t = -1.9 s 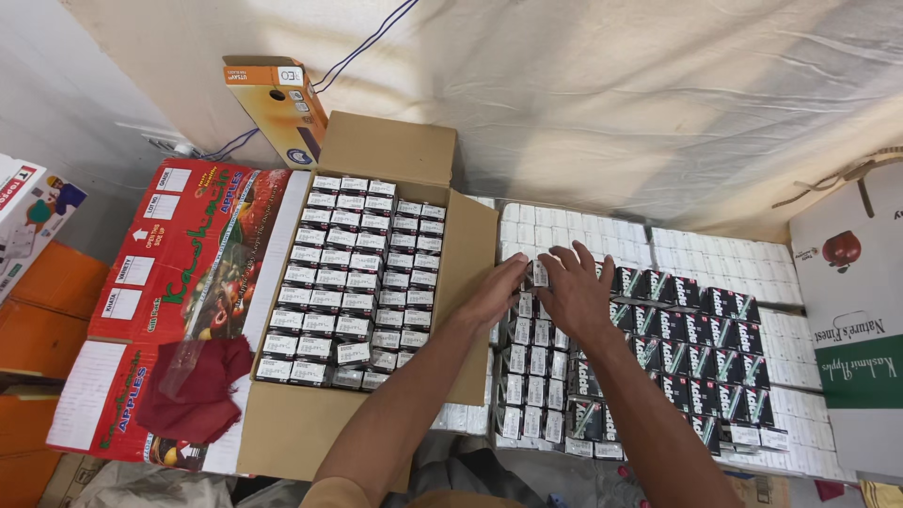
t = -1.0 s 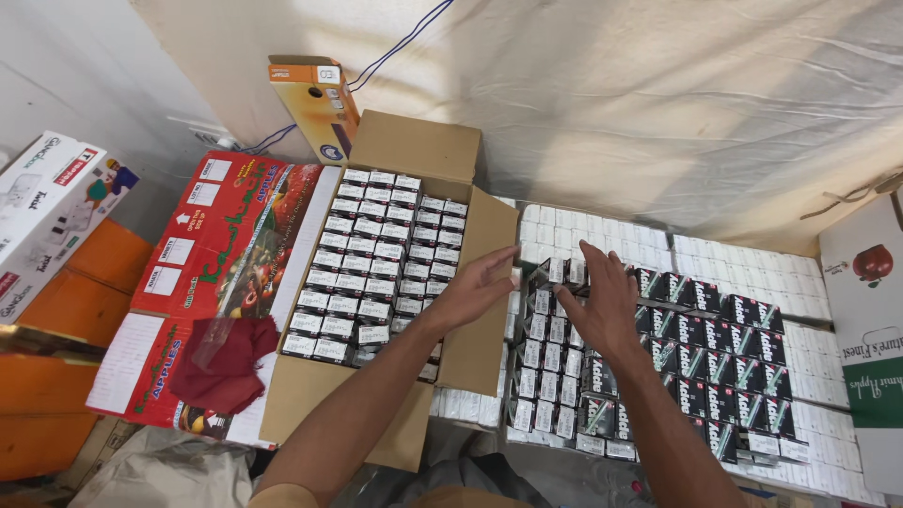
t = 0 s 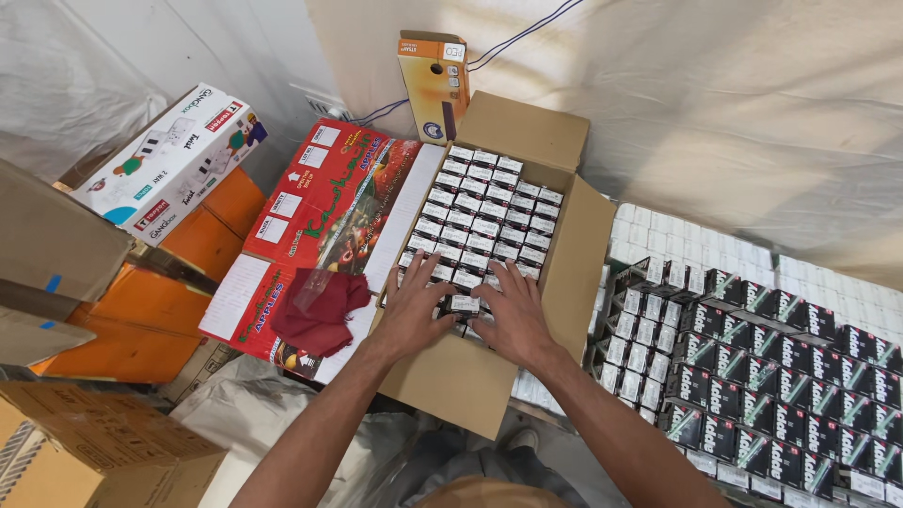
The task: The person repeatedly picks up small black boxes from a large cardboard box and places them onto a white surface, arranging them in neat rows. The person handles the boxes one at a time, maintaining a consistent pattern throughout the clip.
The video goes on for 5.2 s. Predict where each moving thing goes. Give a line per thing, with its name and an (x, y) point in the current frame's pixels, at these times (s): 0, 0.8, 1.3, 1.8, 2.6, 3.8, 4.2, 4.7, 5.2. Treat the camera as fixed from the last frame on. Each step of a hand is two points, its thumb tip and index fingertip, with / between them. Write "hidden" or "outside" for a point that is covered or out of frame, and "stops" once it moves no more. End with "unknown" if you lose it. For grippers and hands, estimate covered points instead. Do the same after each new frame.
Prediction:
small black box with white end: (464, 303) (529, 288) (667, 311) (692, 313) stops
small black box with white end: (467, 279) (467, 279) (467, 279) (467, 279) (467, 279) hidden (466, 284) (481, 285) (585, 297)
left hand: (452, 319)/(454, 296) (532, 300)/(523, 276) (666, 324)/(660, 316) (708, 303)/(695, 300) (688, 302)/(687, 304) (482, 289)/(485, 276) (454, 298)/(456, 273) (487, 303)/(469, 285) (585, 298)/(576, 305)
right hand: (472, 322)/(473, 299) (528, 312)/(542, 269) (662, 326)/(676, 290) (690, 329)/(693, 301) (691, 331)/(697, 304) (497, 300)/(496, 280) (474, 305)/(478, 279) (493, 309)/(492, 272) (580, 313)/(592, 277)

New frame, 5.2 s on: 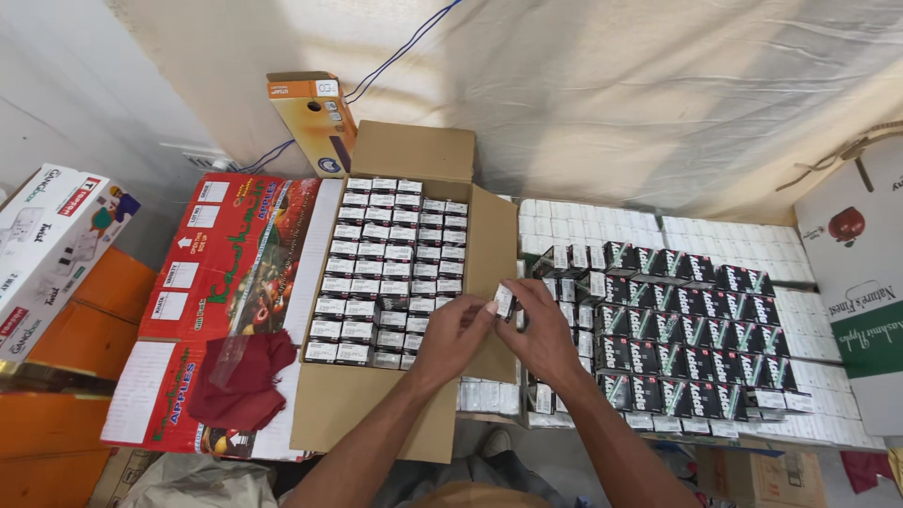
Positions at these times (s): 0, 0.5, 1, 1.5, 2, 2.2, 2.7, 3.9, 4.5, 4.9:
small black box with white end: (502, 301) (576, 290) stops
small black box with white end: (394, 288) (394, 288) (394, 288) (394, 288) (394, 288) (394, 290) (394, 294) (393, 300) (428, 296) (515, 295)
left hand: (498, 305)/(494, 312) (558, 292)/(569, 292) (564, 284)/(573, 287) (566, 290)/(570, 287) (508, 299)/(504, 275) (454, 301)/(450, 274) (392, 315)/(385, 286) (403, 308)/(384, 300) (443, 306)/(420, 298) (494, 290)/(509, 284)
right hand: (499, 318)/(503, 281) (572, 307)/(579, 276) (581, 301)/(586, 274) (580, 308)/(589, 266) (518, 314)/(522, 275) (476, 319)/(471, 284) (406, 308)/(403, 281) (418, 300)/(404, 290) (433, 322)/(438, 281) (517, 319)/(524, 277)

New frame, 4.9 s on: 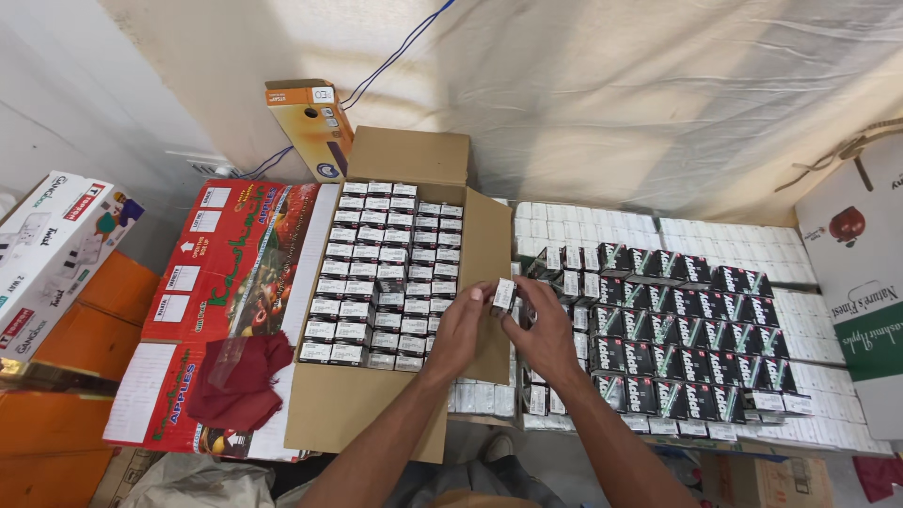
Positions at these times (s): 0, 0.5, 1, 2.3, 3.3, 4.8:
small black box with white end: (502, 294) (552, 286) stops
small black box with white end: (391, 272) (391, 272) (391, 272) hidden (391, 279) (483, 300)
left hand: (479, 288)/(496, 283) (539, 281)/(545, 274) (546, 281)/(546, 273) (411, 282)/(416, 268) (386, 294)/(381, 264) (498, 310)/(476, 299)
right hand: (505, 318)/(512, 276) (562, 303)/(562, 274) (565, 311)/(564, 282) (441, 298)/(437, 280) (403, 293)/(408, 278) (488, 320)/(497, 289)

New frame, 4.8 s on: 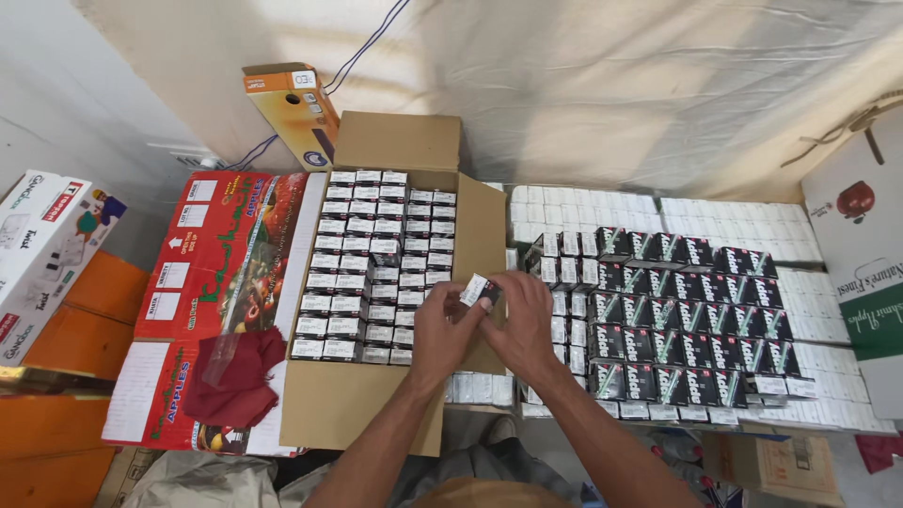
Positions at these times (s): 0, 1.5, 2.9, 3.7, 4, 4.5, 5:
small black box with white end: (476, 291) (589, 299) stops
small black box with white end: (384, 247) (384, 247) (384, 247) (384, 247) (384, 247) (380, 260) (402, 269)
left hand: (490, 302)/(467, 290) (576, 309)/(577, 297) (565, 313)/(563, 295) (405, 296)/(408, 276) (368, 275)/(375, 265) (359, 273)/(368, 270) (373, 269)/(387, 276)
right hand: (480, 312)/(489, 279) (591, 314)/(601, 283) (590, 324)/(606, 283) (429, 305)/(426, 273) (396, 286)/(393, 258) (384, 278)/(381, 247) (405, 284)/(402, 264)

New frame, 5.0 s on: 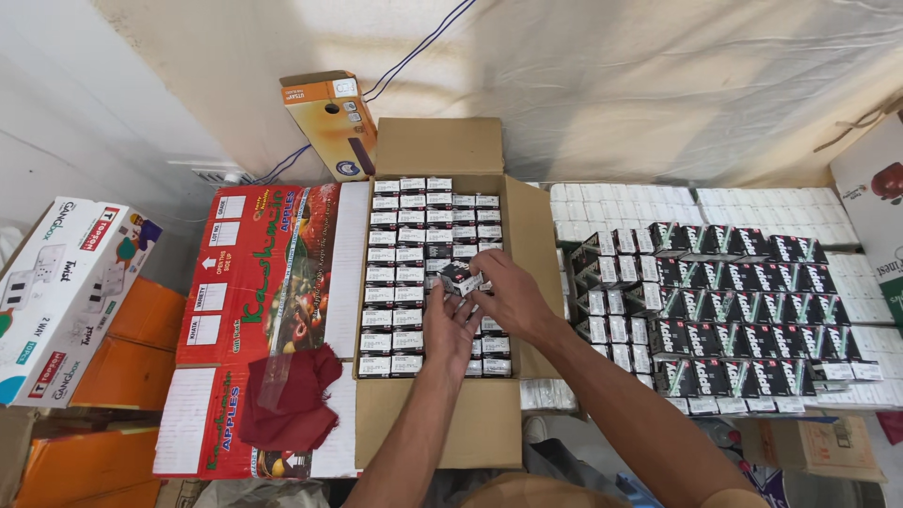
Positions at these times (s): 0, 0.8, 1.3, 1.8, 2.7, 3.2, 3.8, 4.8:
small black box with white end: (461, 278) (583, 295) (631, 297) stops
small black box with white end: (439, 236) (439, 236) (439, 236) (439, 236) (439, 236) (439, 236) (438, 240) (467, 268)
left hand: (438, 281)/(449, 286) (579, 305)/(573, 302) (615, 292)/(620, 298) (618, 291)/(617, 298) (608, 295)/(613, 288) (515, 283)/(521, 273) (444, 262)/(434, 256) (442, 270)/(451, 276)
right hand: (476, 294)/(473, 274) (605, 321)/(604, 277) (642, 314)/(639, 279) (640, 316)/(641, 288) (637, 305)/(631, 285) (534, 276)/(528, 252) (452, 251)/(443, 227) (489, 271)/(472, 254)

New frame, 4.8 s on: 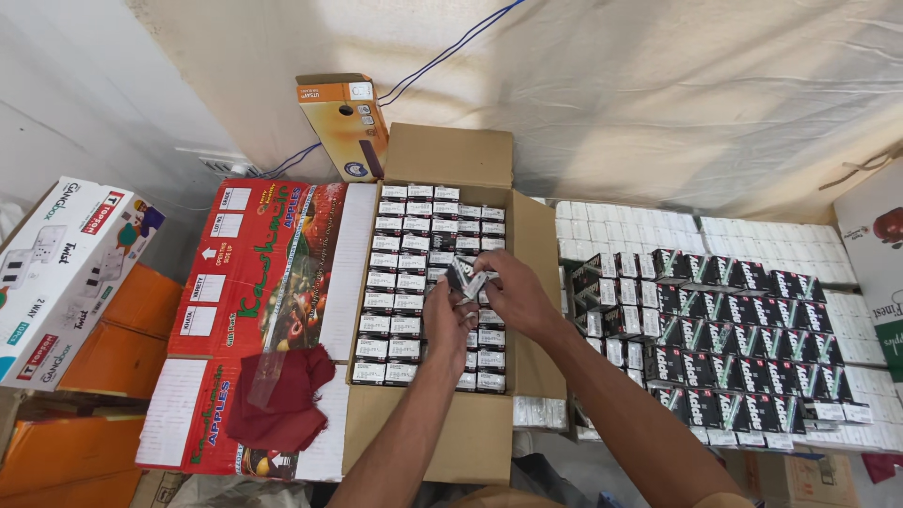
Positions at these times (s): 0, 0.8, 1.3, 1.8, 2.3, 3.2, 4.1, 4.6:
small black box with white end: (467, 279) (585, 330) (609, 328) (611, 323) (610, 321) hidden (607, 314) (607, 314)
left hand: (443, 280)/(451, 286) (556, 310)/(575, 321) (571, 311)/(567, 314) (578, 307)/(574, 306) (587, 302)/(584, 301) (559, 287)/(564, 280) (450, 247)/(443, 238) (448, 245)/(438, 250)
right hand: (489, 285)/(474, 267) (596, 350)/(596, 312) (623, 347)/(620, 315) (621, 343)/(621, 320) (623, 338)/(619, 315) (589, 309)/(592, 287) (453, 250)/(451, 223) (451, 248)/(452, 221)

